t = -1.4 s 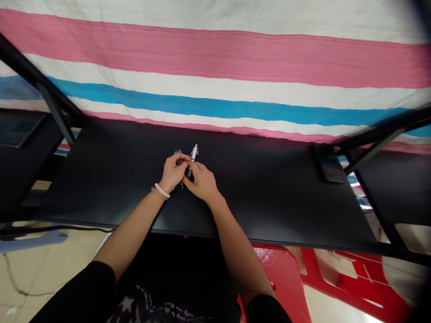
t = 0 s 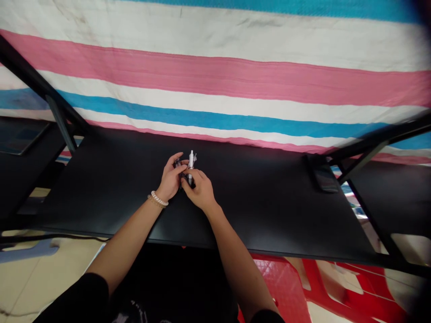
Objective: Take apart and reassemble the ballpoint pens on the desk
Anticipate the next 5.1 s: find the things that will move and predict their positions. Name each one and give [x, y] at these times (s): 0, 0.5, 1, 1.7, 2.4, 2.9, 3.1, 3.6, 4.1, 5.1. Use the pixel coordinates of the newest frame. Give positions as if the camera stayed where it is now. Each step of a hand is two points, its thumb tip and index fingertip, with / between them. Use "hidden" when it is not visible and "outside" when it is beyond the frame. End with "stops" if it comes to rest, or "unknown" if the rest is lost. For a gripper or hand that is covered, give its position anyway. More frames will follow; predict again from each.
white ballpoint pen: [191, 167] [190, 168] [190, 168] [190, 171] [196, 176] [195, 173] [194, 173] [189, 175] [185, 172] [187, 167]
left hand: [186, 166]/[183, 154] [193, 166]/[191, 161] [192, 166]/[190, 162] [192, 171]/[187, 161] [197, 179]/[194, 171] [198, 176]/[194, 170] [197, 175]/[194, 170] [198, 178]/[195, 171] [193, 169]/[194, 160] [190, 166]/[192, 158]
right hand: [183, 179]/[182, 174] [183, 179]/[189, 179] [182, 179]/[188, 172] [175, 185]/[177, 171] [183, 182]/[180, 178] [182, 184]/[179, 174] [181, 184]/[180, 175] [184, 181]/[178, 172] [181, 180]/[184, 173] [188, 175]/[186, 171]

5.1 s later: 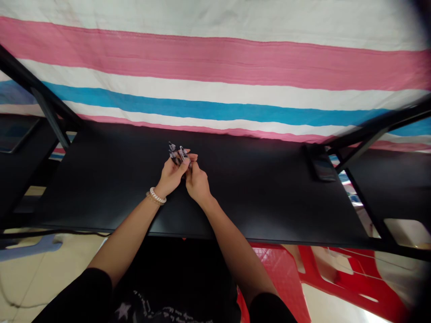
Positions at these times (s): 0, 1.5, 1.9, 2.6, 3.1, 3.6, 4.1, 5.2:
white ballpoint pen: [185, 161] [181, 163] [181, 161] [177, 159] [175, 160] [176, 160] [177, 159] [183, 159]
left hand: [188, 159]/[190, 151] [181, 154]/[185, 156] [182, 153]/[186, 155] [180, 152]/[181, 157] [179, 152]/[178, 155] [180, 152]/[178, 156] [179, 152]/[181, 155] [186, 156]/[189, 152]
right hand: [186, 168]/[184, 164] [178, 176]/[180, 162] [179, 176]/[180, 161] [182, 169]/[179, 157] [181, 170]/[177, 159] [180, 170]/[176, 160] [181, 168]/[179, 157] [184, 164]/[182, 156]

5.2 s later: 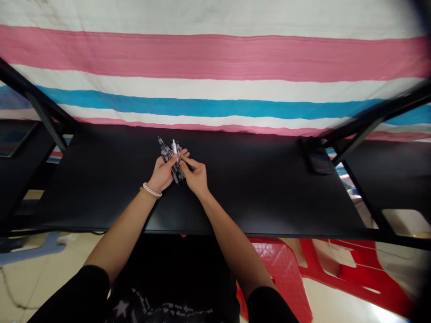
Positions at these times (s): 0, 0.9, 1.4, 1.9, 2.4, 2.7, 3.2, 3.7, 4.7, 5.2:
white ballpoint pen: [177, 157] [179, 156] [183, 163] [182, 163] [184, 167] [185, 166] [182, 160] [183, 160] [185, 160] [189, 162]
left hand: [180, 153]/[183, 150] [181, 159]/[184, 151] [186, 166]/[189, 158] [185, 167]/[190, 158] [187, 173]/[191, 159] [187, 173]/[191, 162] [181, 155]/[191, 160] [181, 153]/[192, 157] [179, 161]/[179, 152] [179, 162]/[180, 157]
right hand: [179, 161]/[176, 154] [175, 167]/[177, 160] [177, 169]/[177, 167] [180, 170]/[179, 169] [178, 173]/[178, 172] [177, 173]/[179, 176] [175, 171]/[174, 167] [172, 170]/[171, 165] [179, 164]/[182, 165] [188, 162]/[191, 160]

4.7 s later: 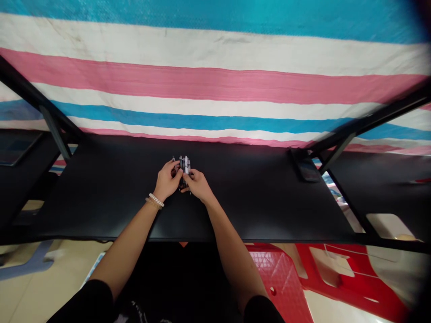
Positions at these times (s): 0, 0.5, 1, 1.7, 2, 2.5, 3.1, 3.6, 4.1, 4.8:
white ballpoint pen: [187, 169] [190, 171] [191, 173] [191, 171] [192, 172] [192, 172] [198, 170] [179, 170] stops
left hand: [180, 170]/[180, 161] [180, 171]/[182, 166] [177, 170]/[180, 169] [191, 196]/[193, 173] [190, 192]/[193, 171] [190, 191]/[193, 173] [185, 173]/[187, 171] [179, 165]/[178, 165] stops
right hand: [180, 173]/[183, 174] [190, 171]/[191, 169] [190, 178]/[193, 169] [191, 177]/[189, 170] [192, 177]/[188, 170] [190, 179]/[188, 174] [197, 179]/[195, 179] [191, 174]/[190, 172] [192, 174]/[185, 172] [191, 173]/[186, 169]

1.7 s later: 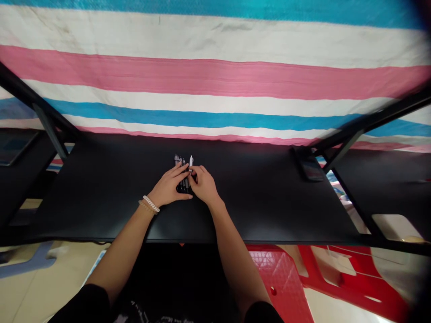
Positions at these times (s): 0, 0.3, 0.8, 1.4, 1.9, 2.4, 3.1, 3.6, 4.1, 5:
white ballpoint pen: [190, 170] [191, 172] [191, 172] [197, 169] [176, 169] stops
left hand: [190, 196]/[192, 172] [189, 192]/[192, 171] [188, 191]/[191, 173] [183, 173]/[185, 170] [176, 165]/[176, 165] [178, 165]/[176, 165] [175, 164]/[173, 164] stops
right hand: [190, 176]/[187, 169] [191, 176]/[187, 169] [189, 179]/[186, 173] [196, 178]/[194, 178] [188, 174]/[188, 172] [190, 174]/[183, 172] stops

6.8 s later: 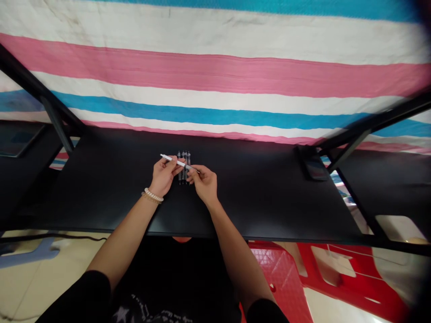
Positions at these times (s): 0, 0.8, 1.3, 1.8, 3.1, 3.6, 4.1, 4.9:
white ballpoint pen: [180, 163] [179, 163] [178, 163] [166, 167] [153, 165] [150, 160] [157, 160] [156, 160]
left hand: [179, 156]/[176, 159] [178, 156]/[176, 158] [177, 156]/[175, 158] [151, 145]/[160, 162] [136, 148]/[147, 159] [166, 167]/[157, 151] [161, 169]/[161, 152] [179, 158]/[170, 149]

